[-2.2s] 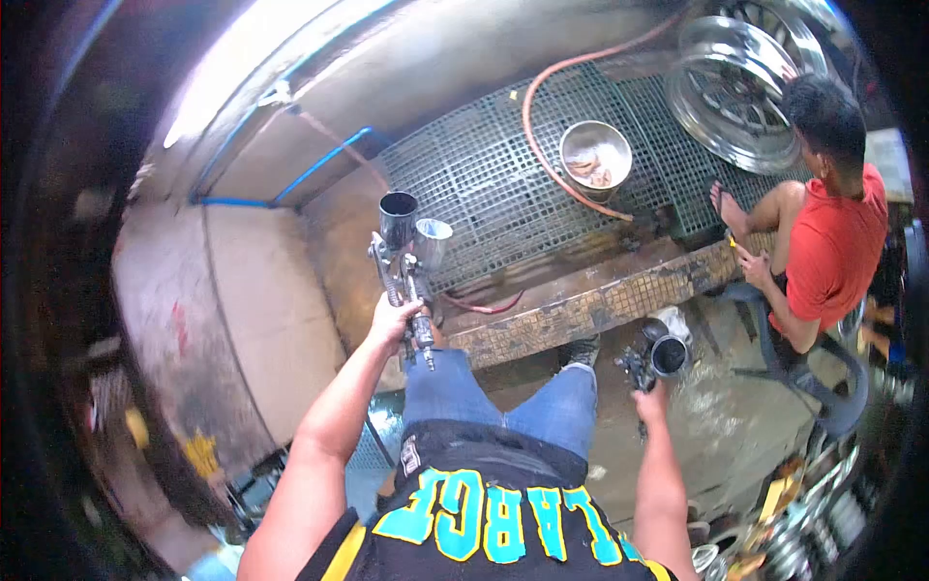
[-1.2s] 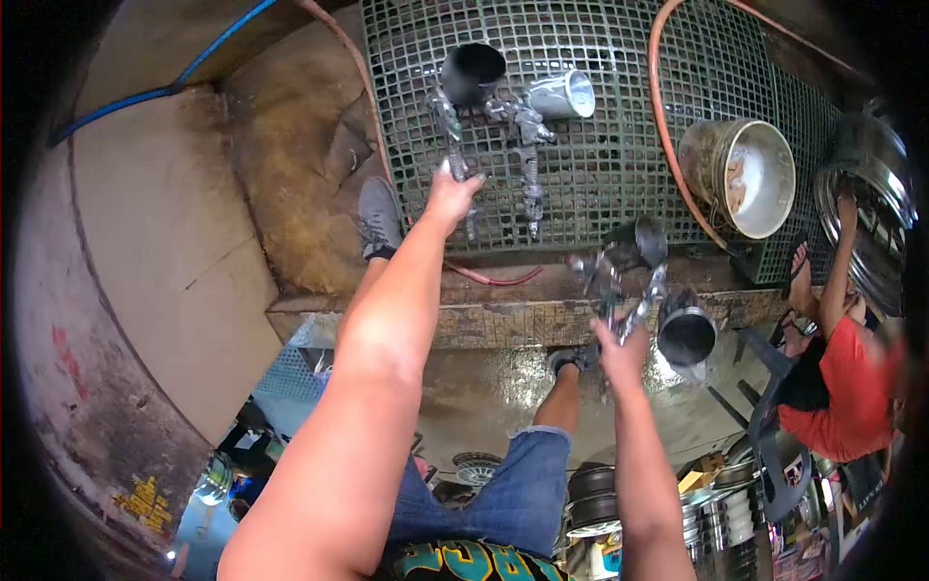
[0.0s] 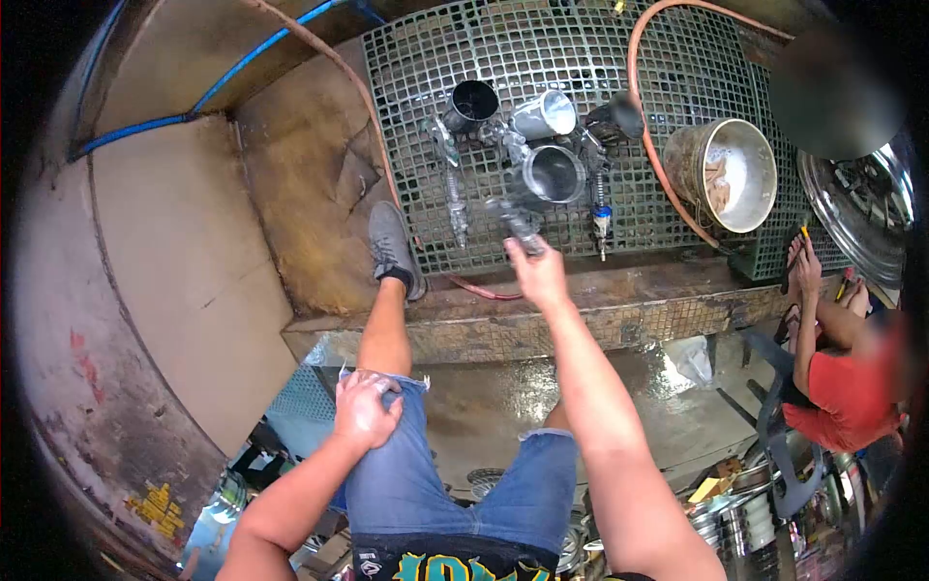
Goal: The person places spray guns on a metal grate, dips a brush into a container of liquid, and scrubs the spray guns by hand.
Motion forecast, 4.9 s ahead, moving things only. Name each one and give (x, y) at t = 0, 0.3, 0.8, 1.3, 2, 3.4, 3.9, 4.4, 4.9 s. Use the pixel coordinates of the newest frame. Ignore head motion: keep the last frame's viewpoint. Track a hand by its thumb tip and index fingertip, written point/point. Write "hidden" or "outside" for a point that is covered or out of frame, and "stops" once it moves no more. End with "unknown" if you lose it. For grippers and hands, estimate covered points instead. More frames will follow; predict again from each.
metal spray gun with wide steel cup: (528, 205) (489, 184) (469, 185) (482, 183) stops
cut-open white plastic jug: (687, 360) (687, 360) (687, 360) (687, 360) (708, 377) (682, 239) stops
yellow-handled brush: hidden hidden hidden hidden hidden (658, 233) (668, 231) (648, 206) (588, 155)
left hand: (400, 403)/(395, 395) (396, 403)/(391, 394) (412, 400)/(408, 393) (447, 408)/(440, 401) (466, 412)/(463, 400) (499, 333)/(494, 321) (502, 335)/(497, 326) (499, 338)/(491, 334) (504, 336)/(498, 331)
right hand: (507, 243)/(515, 245) (478, 217)/(488, 212) (506, 232)/(525, 215) (708, 366)/(694, 365) (713, 406)/(711, 402) (647, 232)/(661, 226) (662, 225)/(663, 227) (662, 226)/(663, 214) (593, 155)/(599, 151)

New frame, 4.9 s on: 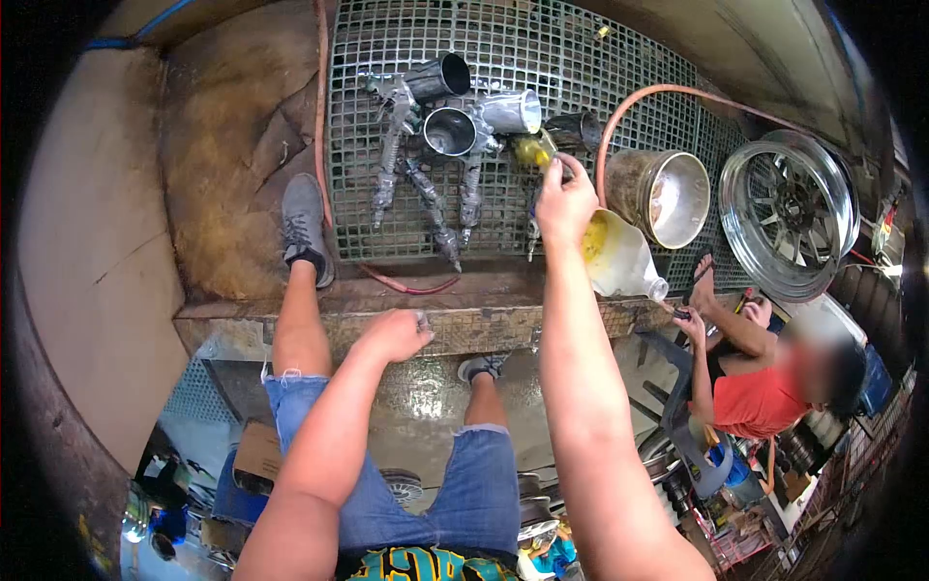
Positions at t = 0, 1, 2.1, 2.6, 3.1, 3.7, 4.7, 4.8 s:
yellow-handled brush: (549, 161) (589, 246) (571, 213) (601, 231) (588, 251) (582, 123) (615, 225) (609, 243)
right hand: (556, 163)/(559, 160) (589, 240)/(593, 241) (582, 224)/(582, 218) (603, 254)/(605, 247) (594, 243)/(590, 242) (590, 113)/(595, 112) (629, 238)/(633, 231) (615, 252)/(619, 242)

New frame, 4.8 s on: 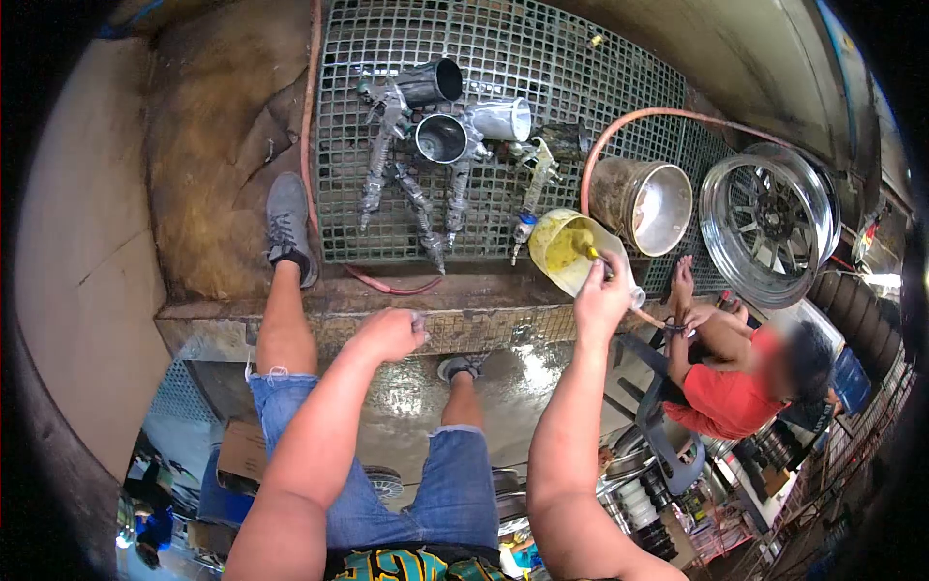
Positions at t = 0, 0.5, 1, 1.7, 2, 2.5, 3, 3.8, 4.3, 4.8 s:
yellow-handled brush: (592, 253) (581, 253) (600, 147) (545, 159) (576, 153) (593, 151) (584, 144) (613, 151) (579, 150) (580, 262)
right hand: (598, 262)/(602, 252) (585, 252)/(585, 251) (618, 150)/(622, 147) (554, 174)/(556, 163) (582, 164)/(583, 153) (609, 143)/(610, 139) (593, 148)/(594, 143) (642, 156)/(636, 156) (594, 175)/(593, 157) (577, 275)/(588, 264)

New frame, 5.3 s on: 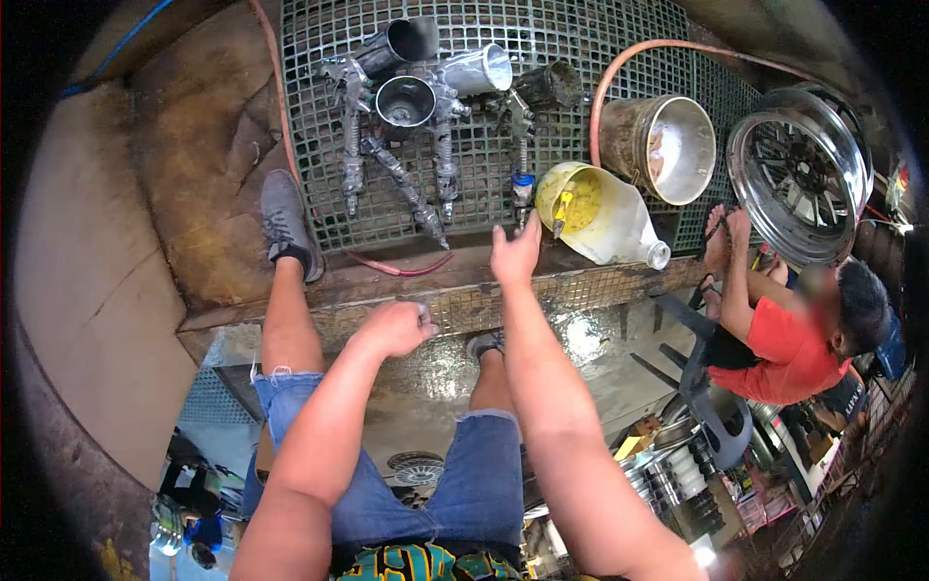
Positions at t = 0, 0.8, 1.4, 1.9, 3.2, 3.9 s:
spray gun with grimy cup and blue regulator: (521, 115) (527, 135) (505, 134) stops
yellow-handled brush: (563, 208) (563, 208) (563, 208) (574, 198) (540, 161) (582, 146)
right hand: (500, 226)/(536, 207) (493, 227)/(517, 222) (515, 242)/(550, 249) (570, 206)/(579, 201) (554, 178)/(552, 174) (623, 186)/(611, 178)

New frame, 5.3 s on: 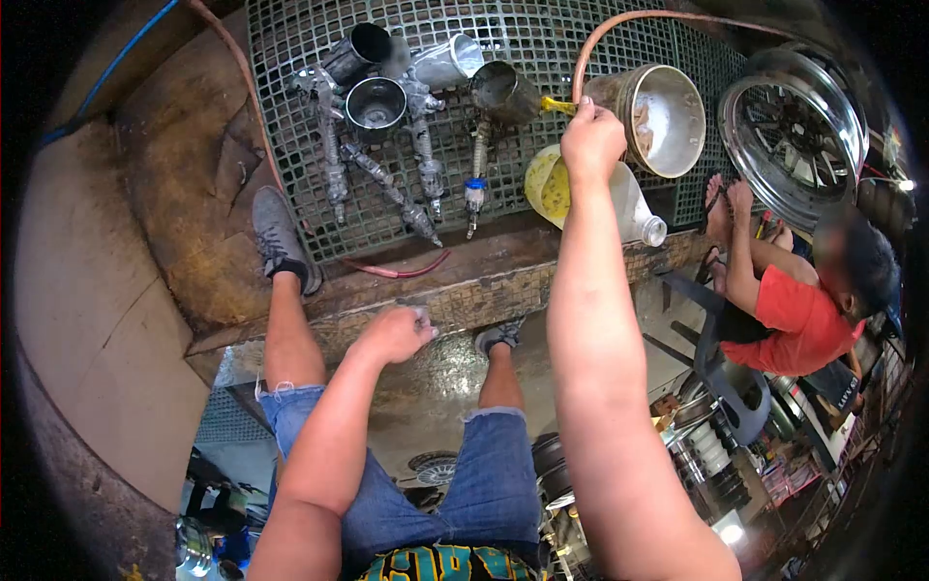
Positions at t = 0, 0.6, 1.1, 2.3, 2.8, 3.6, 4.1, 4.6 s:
yellow-handled brush: (556, 106) (596, 213) (570, 189) (448, 71) (447, 83) (418, 130) (452, 132) (467, 195)
left hand: (432, 333)/(419, 329) (434, 331)/(422, 326) (431, 332)/(418, 328) (416, 322)/(406, 317) (412, 318)/(404, 317) (412, 320)/(403, 316) (413, 324)/(402, 321) (524, 459)/(548, 414)
right hand: (583, 99)/(583, 113) (602, 238)/(608, 227) (572, 184)/(577, 183) (435, 52)/(462, 44) (471, 78)/(454, 77) (450, 156)/(436, 142) (466, 164)/(462, 151) (467, 239)/(466, 213)

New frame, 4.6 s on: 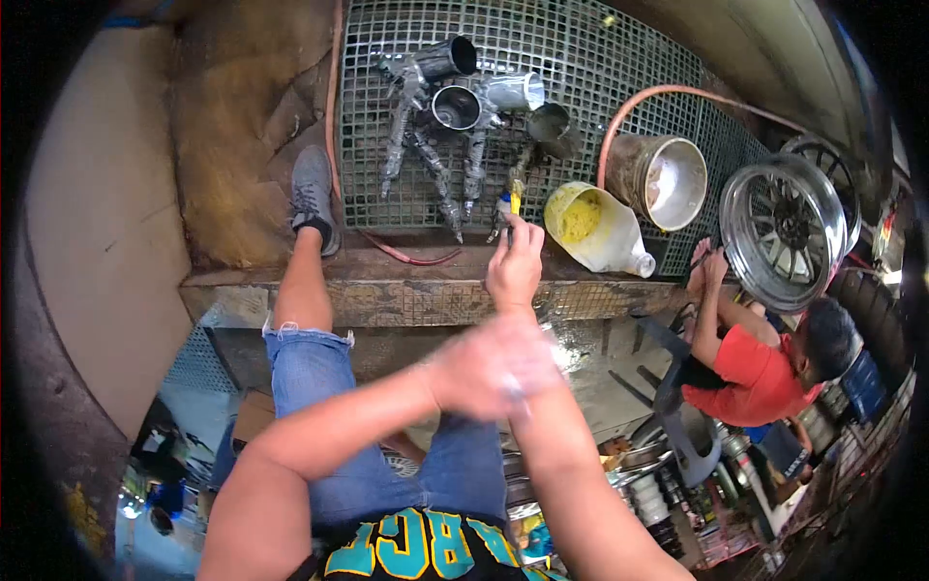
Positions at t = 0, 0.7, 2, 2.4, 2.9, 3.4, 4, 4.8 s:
spray gun with grimy cup and blue regulator: (530, 150) (530, 150) (530, 148) (482, 133) (472, 104) (454, 101) (443, 99) (470, 122)
yellow-handled brush: (515, 202) (609, 267) (582, 241) (594, 245) (585, 152) (556, 124) (506, 128) (535, 68)
left hand: (535, 405)/(558, 372) (496, 264)/(492, 257) (503, 215)/(495, 221) (448, 221)/(447, 225) (439, 190)/(443, 193) (424, 185)/(427, 190) (416, 184)/(411, 190) (421, 200)/(415, 207)
right hand: (506, 236)/(511, 216) (588, 291)/(598, 278) (577, 248)/(585, 240) (604, 271)/(605, 258) (608, 182)/(605, 165) (586, 156)/(586, 140) (525, 162)/(528, 144) (563, 101)/(566, 85)

